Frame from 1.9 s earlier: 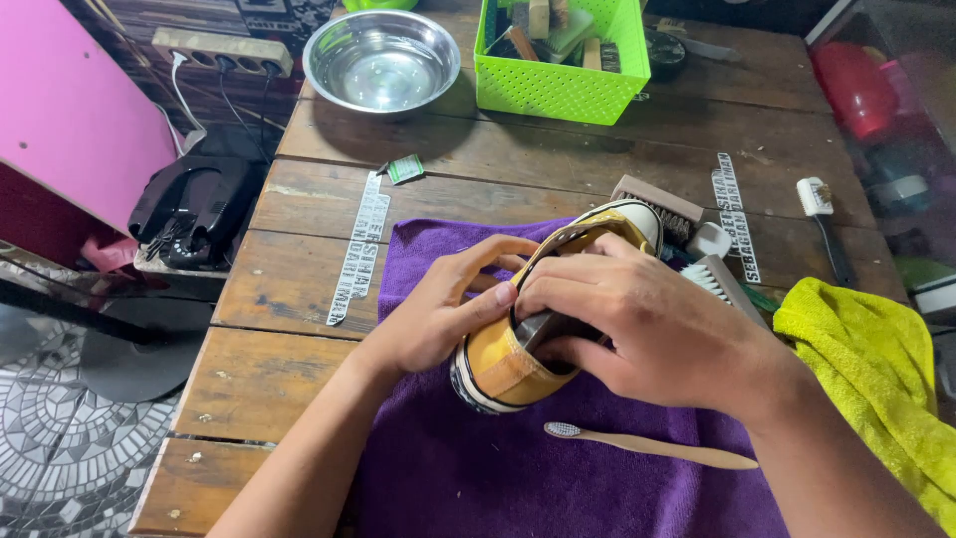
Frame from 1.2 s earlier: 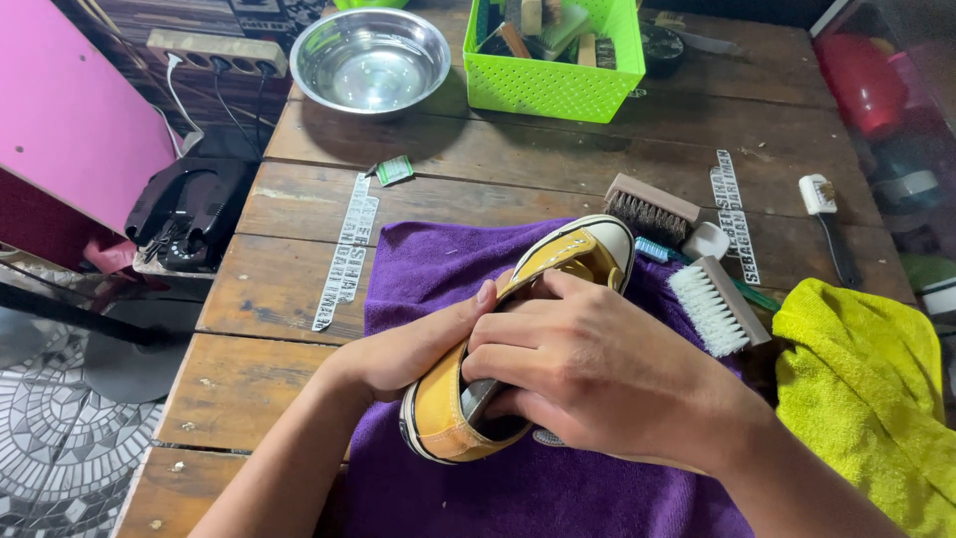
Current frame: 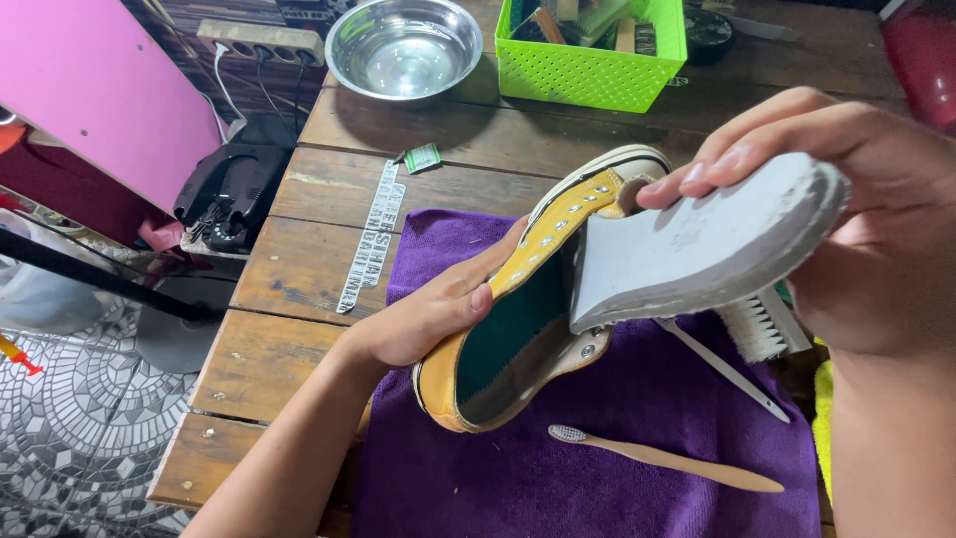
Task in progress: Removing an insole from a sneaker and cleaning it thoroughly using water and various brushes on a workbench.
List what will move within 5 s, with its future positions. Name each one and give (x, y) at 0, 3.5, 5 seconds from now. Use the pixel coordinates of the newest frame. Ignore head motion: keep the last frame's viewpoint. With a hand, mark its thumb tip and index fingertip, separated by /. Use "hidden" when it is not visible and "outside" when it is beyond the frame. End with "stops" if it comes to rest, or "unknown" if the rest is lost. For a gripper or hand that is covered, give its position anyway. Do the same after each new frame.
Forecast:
yellow canvas sneaker: (530, 299) (443, 186) (415, 198)
beige Converse insole: (702, 247) (775, 258) (512, 329)
small piece of tape: hidden (861, 184) (575, 261)
left hand: (489, 296)/(533, 226) (427, 250)/(432, 203) (324, 215)/(418, 221)
right hand: (728, 213)/(728, 176) (865, 127)/(863, 89) (811, 285)/(800, 255)

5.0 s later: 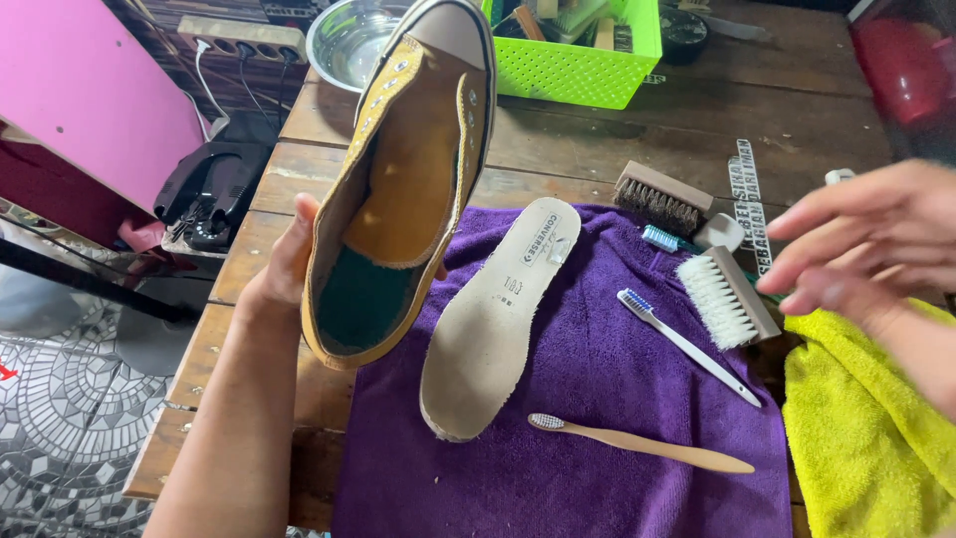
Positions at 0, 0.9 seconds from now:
yellow canvas sneaker: (400, 187) (366, 201)
bamboo toothbrush: (642, 444) (625, 319)
left hand: (309, 203)/(404, 210) (247, 151)/(318, 176)
right hand: (782, 264)/(772, 237) (646, 333)/(641, 328)

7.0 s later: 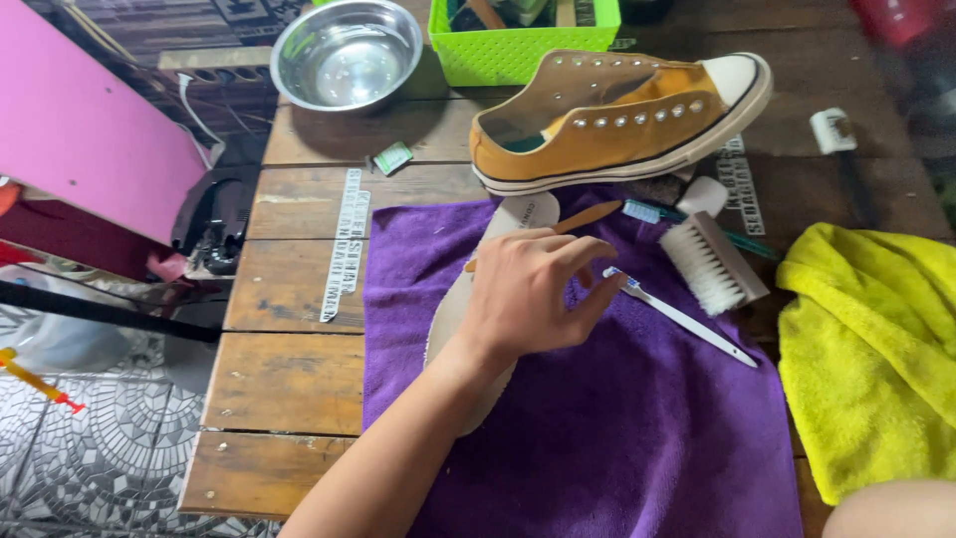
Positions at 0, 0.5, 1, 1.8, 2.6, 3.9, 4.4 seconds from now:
beige Converse insole: (460, 311) (460, 311) (460, 311) (460, 311) (460, 311) (472, 392) (494, 411)
steel bowl: (347, 55) (347, 55) (347, 55) (333, 68) (291, 211) (300, 251) (300, 251)
white-bristled block brush: (713, 263) (713, 263) (713, 263) (701, 275) (703, 274) (810, 285) (812, 306)
left hand: (605, 288)/(603, 264) (599, 285)/(597, 265) (610, 330)/(608, 288) (302, 106)/(279, 101) (247, 274)/(242, 239) (425, 440)/(447, 389) (399, 406)/(432, 390)

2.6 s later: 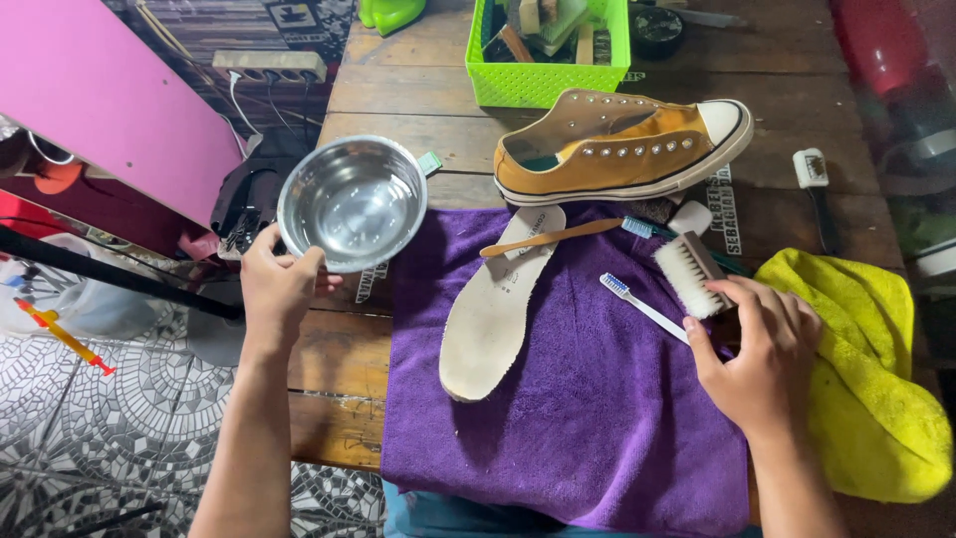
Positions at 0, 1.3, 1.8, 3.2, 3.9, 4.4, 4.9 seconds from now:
beige Converse insole: (497, 303) (497, 355) (513, 376) (540, 353) (526, 333) stops
steel bowl: (353, 203) (357, 238) stops
white-bristled block brush: (696, 275) (788, 289) (788, 307) (686, 330) (701, 302) stops
small piece of tape: hidden hidden (589, 386) (634, 301) (580, 280) stops
left hand: (317, 254)/(311, 225) (458, 391)/(475, 355) (434, 368)/(461, 358) (592, 290)/(563, 306) (547, 285)/(529, 292) (550, 289)/(547, 297) (551, 290)/(523, 290)
right hand: (693, 317)/(712, 289) (801, 342)/(848, 287) (762, 350)/(791, 293) (685, 346)/(686, 303) (586, 271)/(576, 252) (580, 268)/(580, 270) (584, 265)/(589, 272)

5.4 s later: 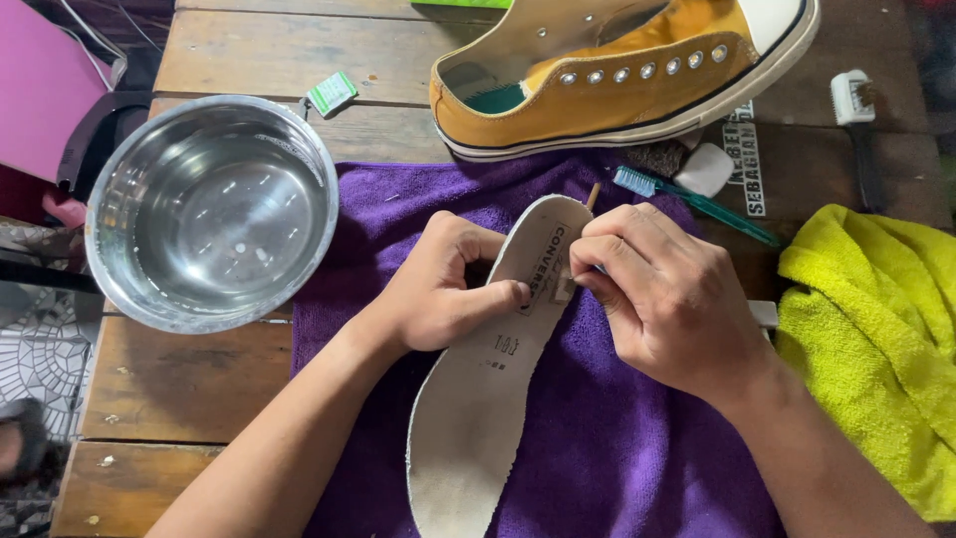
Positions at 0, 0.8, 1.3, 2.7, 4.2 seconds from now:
beige Converse insole: (490, 363) (494, 364) (492, 364) (498, 354) (503, 332)
small piece of tape: (565, 287) (596, 283) (602, 287) (868, 169) hidden
left hand: (528, 293)/(483, 297) (527, 290)/(471, 290) (526, 291)/(474, 296) (531, 283)/(495, 301) (518, 276)/(512, 277)
right hand: (577, 263)/(583, 268) (584, 273)/(587, 280) (585, 288)/(592, 290) (880, 174)/(880, 173) (781, 236)/(781, 220)

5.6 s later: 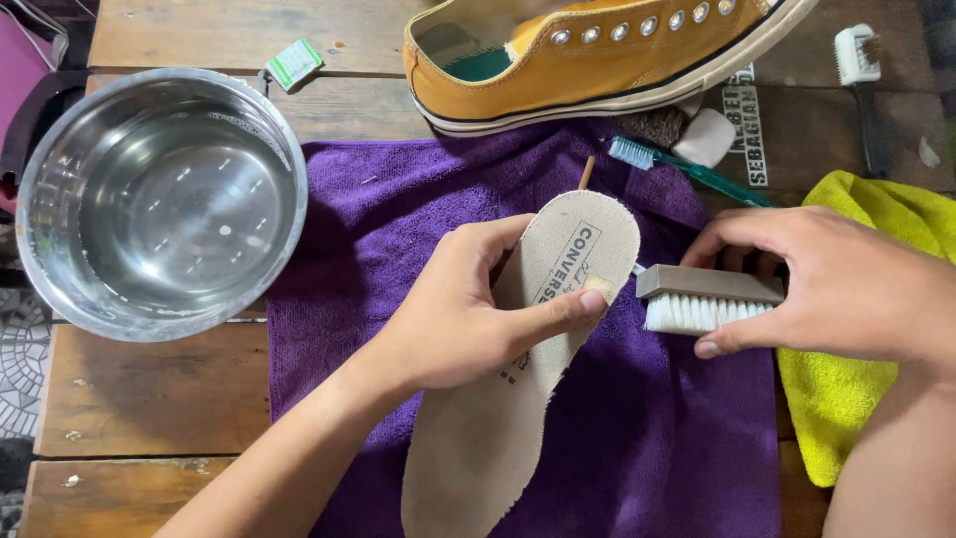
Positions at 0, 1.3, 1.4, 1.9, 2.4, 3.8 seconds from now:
beige Converse insole: (508, 371) (501, 376) (499, 375) (425, 387) (455, 378) (497, 392)
bamboo toothbrush: (586, 173) (586, 173) (586, 173) (586, 173) (586, 173) (331, 176)
white-bristled block brush: (710, 299) (711, 295) (711, 294) (744, 253) hidden (700, 252)
left hand: (605, 297)/(580, 290) (604, 305)/(572, 263) (599, 304)/(573, 257) (503, 246)/(525, 225) (465, 210)/(465, 207) (480, 211)/(478, 193)
right hand: (697, 351)/(689, 285) (698, 352)/(684, 280) (698, 351)/(684, 280) (715, 295)/(726, 225) (618, 266)/(575, 242) (348, 184)/(360, 184)

